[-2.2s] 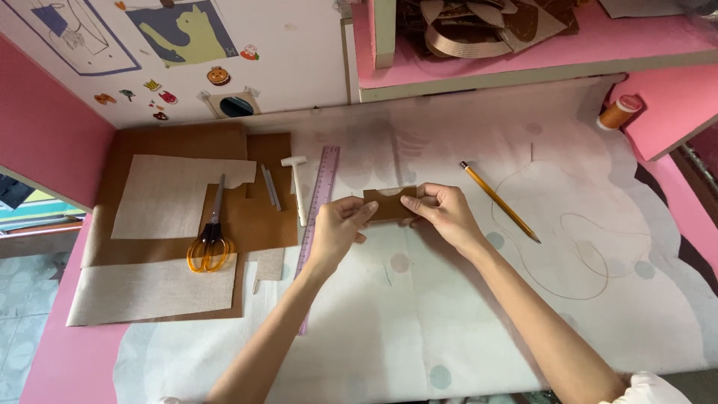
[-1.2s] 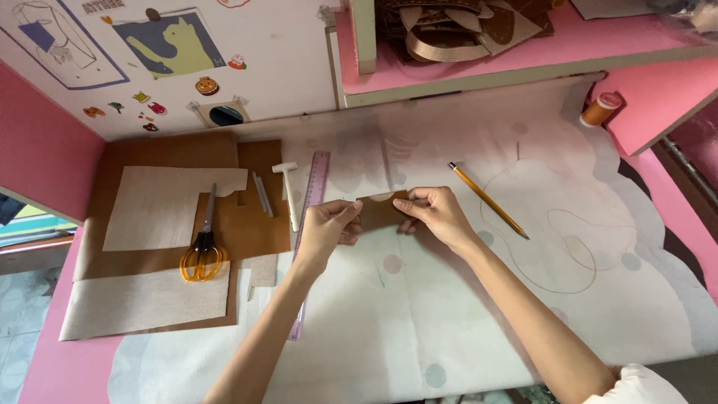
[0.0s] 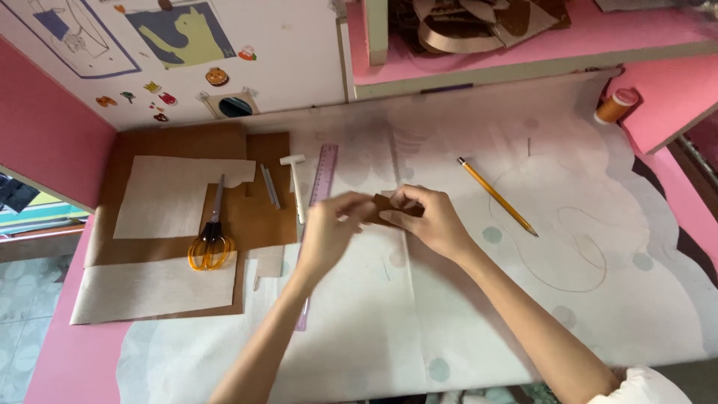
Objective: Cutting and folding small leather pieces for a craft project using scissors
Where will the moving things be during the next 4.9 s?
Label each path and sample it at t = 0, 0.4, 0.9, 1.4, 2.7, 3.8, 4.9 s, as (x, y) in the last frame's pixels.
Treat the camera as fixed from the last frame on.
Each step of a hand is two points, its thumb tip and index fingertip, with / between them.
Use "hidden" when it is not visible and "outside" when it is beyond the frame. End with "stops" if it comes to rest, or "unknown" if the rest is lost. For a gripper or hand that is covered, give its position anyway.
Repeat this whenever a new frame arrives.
orange-handled scissors: (213, 226) (208, 231) (265, 241) (353, 238) (357, 238) (353, 243) (358, 239)
brown leather piece with semicircular notch: (390, 210) (392, 215) (407, 222) (407, 225) (411, 225) (407, 224) (397, 229)
left hand: (369, 207)/(374, 199) (207, 263)/(194, 259) (278, 276)/(270, 275) (344, 276)/(335, 261) (341, 271)/(339, 257) (333, 270)/(332, 271) (344, 272)/(340, 262)
right hand: (384, 219)/(390, 215) (380, 206)/(381, 204) (387, 205)/(387, 207) (390, 211)/(391, 215) (393, 207)/(393, 213) (394, 206)/(391, 212) (388, 214)/(384, 220)

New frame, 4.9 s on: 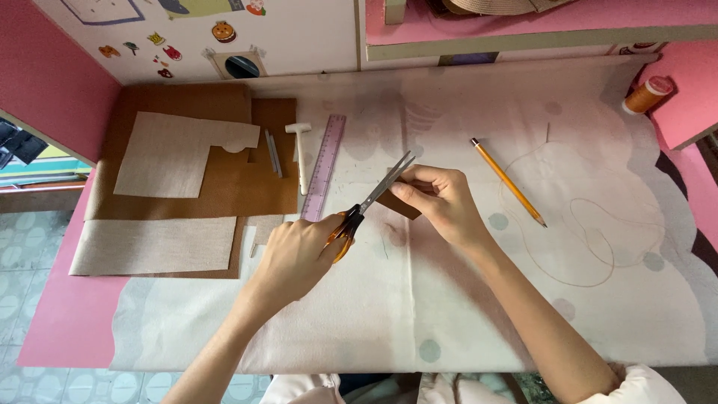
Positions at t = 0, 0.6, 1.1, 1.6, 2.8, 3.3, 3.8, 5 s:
orange-handled scissors: (360, 210) (354, 208) (200, 183) (214, 185) (206, 200) (206, 200) (204, 200) (376, 207)
brown leather piece with semicircular notch: (402, 198) (402, 193) (395, 158) (439, 170) (474, 185) (474, 185) (474, 185) hidden
left hand: (343, 243)/(340, 233) (349, 241)/(343, 207) (208, 211)/(187, 215) (219, 214)/(210, 216) (395, 194)/(393, 172) (395, 201)/(394, 176) (178, 218)/(180, 227) (370, 244)/(355, 225)
right hand: (394, 187)/(389, 193) (405, 178)/(402, 192) (409, 176)/(407, 181) (451, 171)/(429, 170) (717, 203)/outside (400, 206)/(398, 170) (406, 171)/(406, 181) (411, 186)/(412, 191)

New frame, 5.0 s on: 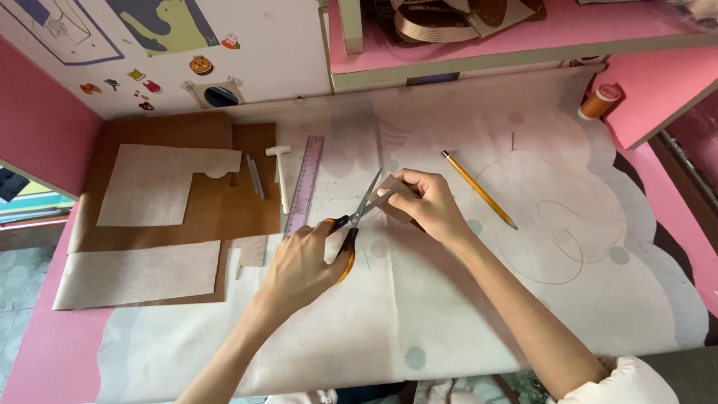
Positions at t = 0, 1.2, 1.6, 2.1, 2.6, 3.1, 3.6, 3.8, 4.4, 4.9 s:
orange-handled scissors: (352, 221) (350, 223) (350, 224) (348, 225) (354, 223) (352, 225) (352, 224) (352, 224) (297, 229) (142, 239)
left hand: (350, 257)/(335, 240) (343, 256)/(335, 245) (340, 256)/(333, 247) (334, 252)/(331, 247) (343, 256)/(338, 246) (339, 253)/(337, 246) (337, 251)/(333, 248) (332, 251)/(330, 247) (277, 262)/(285, 248) (144, 248)/(145, 233)

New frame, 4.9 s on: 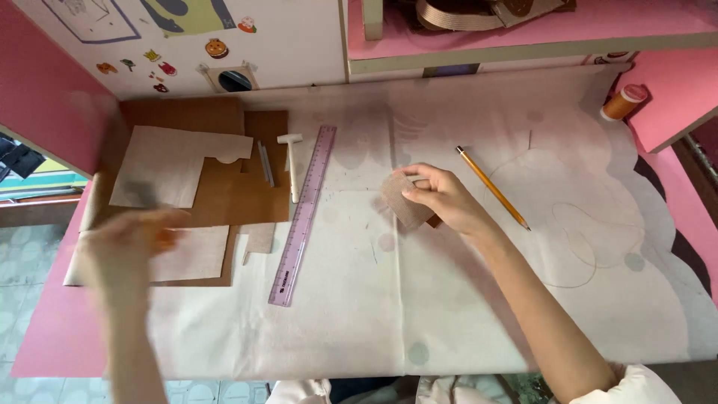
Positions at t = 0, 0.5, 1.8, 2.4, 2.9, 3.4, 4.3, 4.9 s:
orange-handled scissors: (151, 219) (222, 201) stops
brown leather piece with semicircular notch: (433, 220) (433, 220) (394, 194) (386, 191) (386, 191) (386, 192) (380, 182) hidden
rectangular brown leather piece with beige backing: (406, 201) (400, 208) (393, 182) (387, 178) (386, 178) (385, 179) (380, 181) (370, 195)
left hand: (154, 228)/(155, 213) (314, 211)/(321, 200) (369, 195)/(383, 195) (369, 193)/(375, 192) (371, 198)/(374, 194) (370, 191)/(375, 193) (355, 180)/(368, 185) (365, 195)/(365, 210)
right hand: (407, 196)/(396, 188) (400, 194)/(393, 195) (379, 211)/(400, 208) (394, 190)/(404, 156) (394, 188)/(401, 165) (392, 188)/(401, 168) (394, 189)/(391, 180) (386, 183)/(380, 180)

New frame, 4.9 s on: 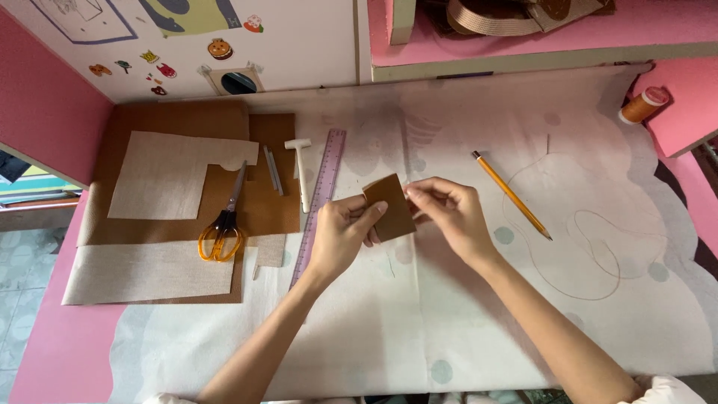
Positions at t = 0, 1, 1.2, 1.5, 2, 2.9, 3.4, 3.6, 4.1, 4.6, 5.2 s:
orange-handled scissors: (228, 214) (228, 214) (228, 214) (228, 214) (228, 214) (228, 214) (230, 212) (223, 214) (266, 221) (376, 248) (372, 245)
rectangular brown leather piece with beige backing: (388, 208) (399, 224) (401, 215) (401, 213) (408, 215) (416, 225) (422, 220) (425, 215) (431, 209) stops
left hand: (382, 207)/(382, 223) (382, 208)/(383, 212) (406, 235)/(401, 235) (404, 235)/(403, 232) (401, 229)/(397, 221) (381, 222)/(384, 225) (230, 235)/(212, 226) (218, 241)/(203, 235) (268, 256)/(263, 250) (372, 288)/(354, 286) (366, 278)/(340, 291)
right hand: (407, 196)/(400, 192) (402, 203)/(408, 216) (407, 197)/(410, 211) (408, 196)/(409, 207) (396, 208)/(399, 215) (398, 235)/(416, 237) (406, 229)/(420, 229) (411, 221)/(420, 222) (416, 216)/(428, 218) (423, 215)/(447, 218) (420, 216)/(449, 218)

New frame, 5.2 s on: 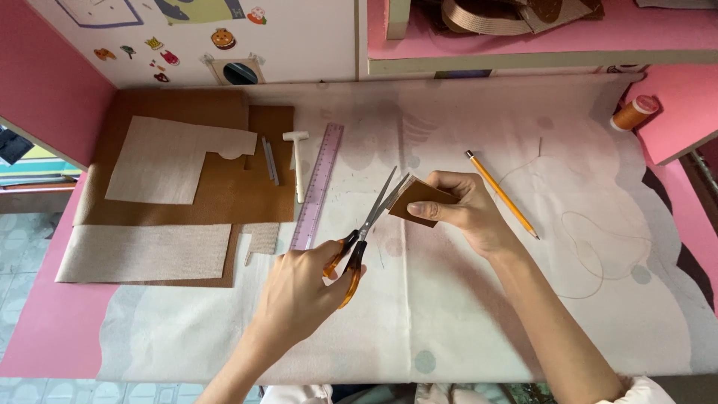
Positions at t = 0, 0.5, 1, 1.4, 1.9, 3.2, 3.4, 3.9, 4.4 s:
left hand: (355, 268)/(328, 280) (363, 272)/(338, 283) (364, 275)/(332, 285) (362, 272)/(330, 283) (363, 271)/(334, 283) (352, 261)/(340, 282) (358, 264)/(340, 282) (361, 262)/(349, 276) (352, 261)/(352, 273)

